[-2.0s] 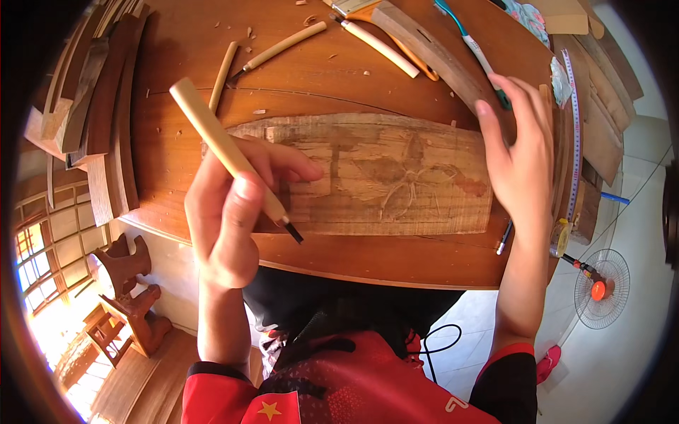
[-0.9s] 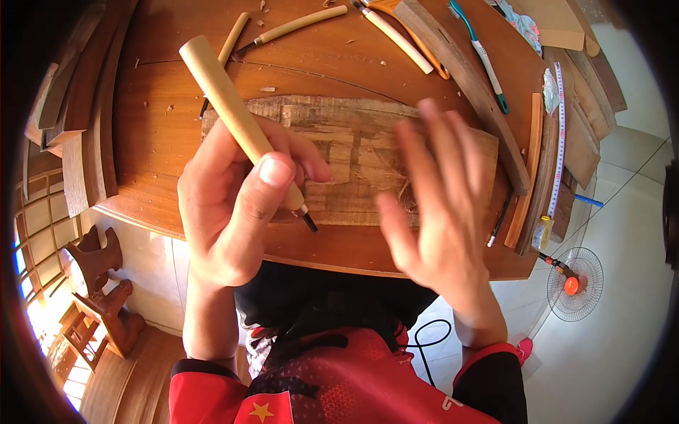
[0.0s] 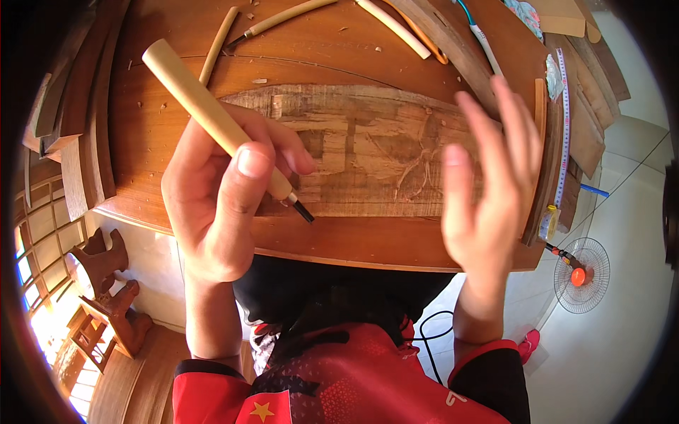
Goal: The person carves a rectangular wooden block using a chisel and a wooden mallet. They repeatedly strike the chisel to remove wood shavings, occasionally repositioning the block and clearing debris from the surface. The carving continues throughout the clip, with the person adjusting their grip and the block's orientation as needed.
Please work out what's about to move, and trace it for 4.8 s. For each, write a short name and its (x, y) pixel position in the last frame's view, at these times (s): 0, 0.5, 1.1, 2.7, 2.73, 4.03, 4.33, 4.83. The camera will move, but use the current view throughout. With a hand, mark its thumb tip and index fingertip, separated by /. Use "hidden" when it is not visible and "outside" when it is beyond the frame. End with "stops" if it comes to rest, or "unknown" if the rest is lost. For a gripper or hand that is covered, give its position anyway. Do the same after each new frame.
wood-handled chisel with angled blade: (227, 131) (245, 131) (251, 134) (138, 76) (132, 76) (140, 99) stops
wood-handled carving chisel: (280, 18) (280, 18) (280, 18) (280, 18) (280, 18) (294, 11) outside (300, 145)
long wooden stick mallet: (467, 55) (467, 55) (467, 55) (467, 55) (467, 55) (473, 58) (578, 86) (576, 147)
left hand: (251, 150)/(260, 145) (262, 149)/(266, 148) (262, 152)/(267, 153) (163, 72)/(141, 79) (168, 67)/(146, 73) (256, 26)/(248, 21) (256, 4)/outside (359, 152)/(324, 143)
right hand: (453, 149)/(464, 101) (423, 218)/(419, 168) (390, 222)/(390, 167) (527, 148)/(535, 127) (526, 146)/(534, 126) (501, 120)/(508, 102) (541, 136)/(546, 123) (539, 204)/(546, 178)

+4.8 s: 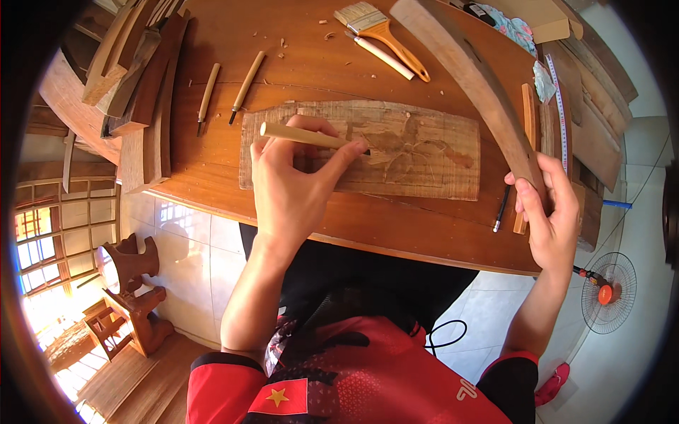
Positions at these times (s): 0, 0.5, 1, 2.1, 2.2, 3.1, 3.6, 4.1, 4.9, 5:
wood-handled carving chisel: (314, 139) (319, 140) (330, 139) (343, 114) (360, 103) (409, 106) (398, 115) (414, 111) (413, 116) (404, 109)
long wooden stick mallet: (486, 93) (379, 95) (370, 123) (442, 104) (464, 98) (518, 139) (514, 138) (512, 137) (502, 151) (503, 150)
left hand: (357, 146)/(333, 142) (360, 149)/(341, 147) (364, 149)/(335, 145) (359, 144)/(359, 112) (367, 141)/(374, 106) (385, 144)/(392, 122) (378, 150)/(380, 128) (388, 142)/(394, 123) (401, 138)/(399, 126) (397, 136)/(394, 126)
right hand: (519, 181)/(525, 160) (520, 168)/(514, 114) (494, 161)/(478, 108) (538, 181)/(535, 137) (546, 178)/(546, 136) (550, 233)/(550, 201) (546, 220)/(546, 189) (542, 211)/(537, 183) (523, 202)/(506, 188) (523, 204)/(506, 190)

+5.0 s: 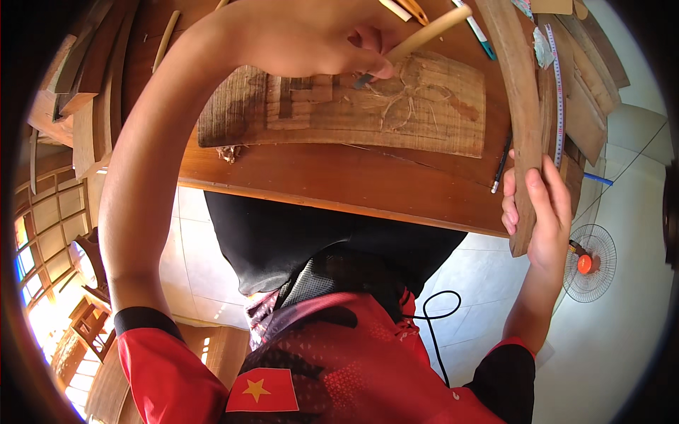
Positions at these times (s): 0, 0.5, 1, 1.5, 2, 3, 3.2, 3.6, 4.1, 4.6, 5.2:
wood-handled carving chisel: (412, 45) (445, 72) (449, 95) (444, 106) (439, 104) (453, 98) (451, 100) (445, 103) (441, 107) (436, 107) (431, 106)
long wooden stick mallet: (523, 106) (523, 115) (530, 142) (516, 180) (490, 196) (493, 195) (494, 194) (497, 193) (491, 200) (502, 200) (476, 204)
left hand: (402, 74)/(396, 64) (416, 89)/(435, 79) (413, 104)/(427, 94) (415, 104)/(420, 100) (414, 98)/(412, 93) (422, 96)/(427, 90) (417, 97)/(420, 91) (416, 96)/(416, 88) (415, 100)/(413, 89) (406, 96)/(411, 91) (400, 94)/(403, 91)
right hand: (533, 167)/(512, 150) (530, 174)/(509, 158) (526, 195)/(505, 178) (500, 227)/(481, 211) (485, 242)/(465, 227) (482, 244)/(464, 228) (483, 244)/(464, 228) (485, 243)/(467, 226) (487, 245)/(469, 231) (483, 243)/(465, 228) (473, 246)/(456, 234)

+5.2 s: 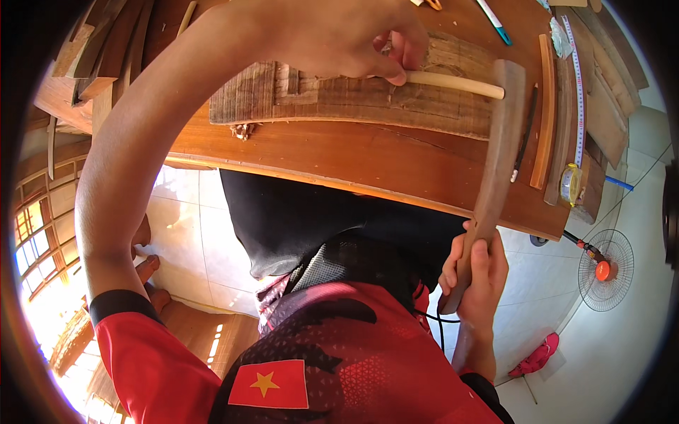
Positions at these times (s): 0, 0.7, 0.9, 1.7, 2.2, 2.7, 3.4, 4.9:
wood-handled carving chisel: (440, 81) (332, 16) (373, 18) (306, 43) hidden hidden (310, 73) (309, 12)
long wooden stick mallet: (493, 191) (516, 183) (506, 173) (458, 61) (370, 50) (351, 59) (380, 145) (461, 40)
left hand: (407, 68)/(412, 67) (343, 58)/(352, 45) (363, 50)/(372, 32) (344, 73)/(337, 60) (342, 72)/(335, 52) (345, 73)/(330, 56) (346, 95)/(350, 82) (343, 45)/(332, 37)
right hand: (489, 235)/(472, 222) (504, 232)/(483, 215) (494, 227)/(473, 212) (507, 180)/(523, 136) (518, 155)/(525, 68) (489, 156)/(505, 75) (509, 237)/(535, 172) (478, 123)/(487, 110)

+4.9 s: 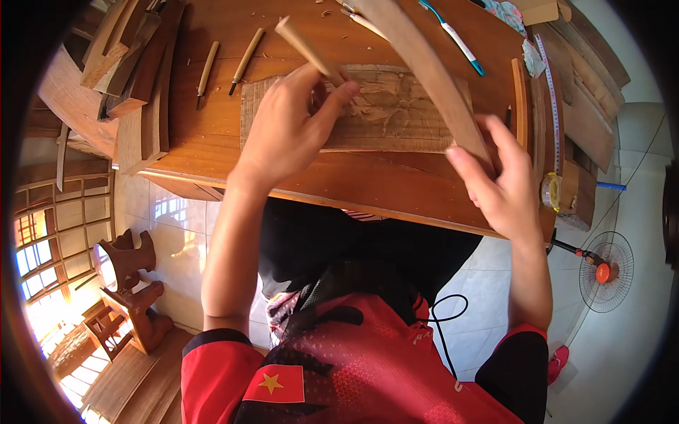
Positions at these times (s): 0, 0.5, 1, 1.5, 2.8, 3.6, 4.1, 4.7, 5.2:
wood-handled carving chisel: (320, 64) (394, 75) (337, 48) (411, 100) (427, 109) (400, 83) (390, 81) (411, 75) (422, 85)
long wooden stick mallet: (437, 83) (460, 82) (460, 91) (470, 89) (493, 87) (437, 17) (419, 19) (469, 39) (483, 49)
left hand: (347, 92)/(338, 85) (364, 107)/(356, 95) (325, 80)/(321, 76) (389, 118)/(372, 107) (340, 103)/(343, 96) (376, 101)/(390, 90) (376, 100)/(386, 86) (397, 89)/(396, 82) (408, 94)/(410, 86)
right hand: (453, 148)/(462, 137) (437, 99)/(442, 94) (435, 104)/(440, 96) (448, 98)/(445, 92) (462, 95)/(474, 111) (408, 53)/(436, 50) (388, 49)/(417, 45) (423, 46)/(442, 53) (438, 54)/(458, 64)

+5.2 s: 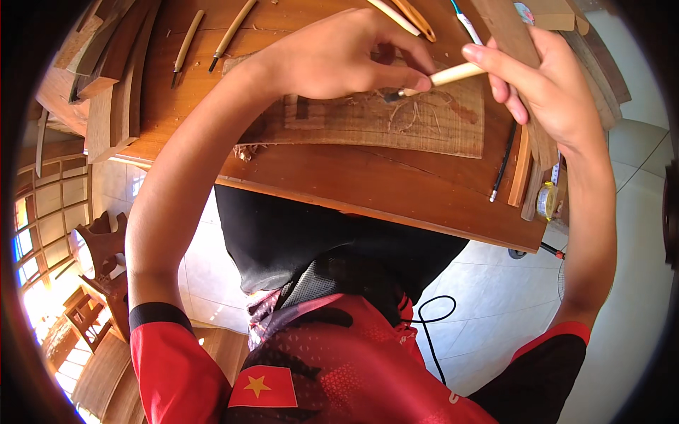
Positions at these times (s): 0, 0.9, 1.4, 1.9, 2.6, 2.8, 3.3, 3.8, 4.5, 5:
wood-handled carving chisel: (440, 78) (429, 60) (437, 89) (434, 99) (416, 111) (430, 115) (422, 112) (428, 113) (422, 118) (418, 112)
long wooden stick mallet: (518, 53) (509, 17) (508, 62) (501, 86) (492, 105) (509, 104) (505, 108) (511, 104) (504, 110) (500, 106)
carved rectangular wooden block: (355, 103) (355, 103) (355, 103) (355, 103) (355, 105) (349, 105) (342, 103) stops
left hand: (422, 86)/(422, 77) (398, 75)/(407, 63) (421, 87)/(421, 78) (417, 93)/(415, 82) (413, 78)/(406, 83) (418, 64)/(412, 72) (424, 37)/(412, 60) outside/(408, 43) outside/(404, 40) outside/(405, 39)
right hand: (467, 47)/(485, 63) (426, 12)/(453, 24) (470, 66)/(475, 79) (470, 84)/(481, 108) (458, 105)/(463, 128) (474, 108)/(477, 131) (472, 108)/(475, 132) (474, 106)/(479, 132) (470, 114)/(475, 138) (462, 108)/(470, 129)

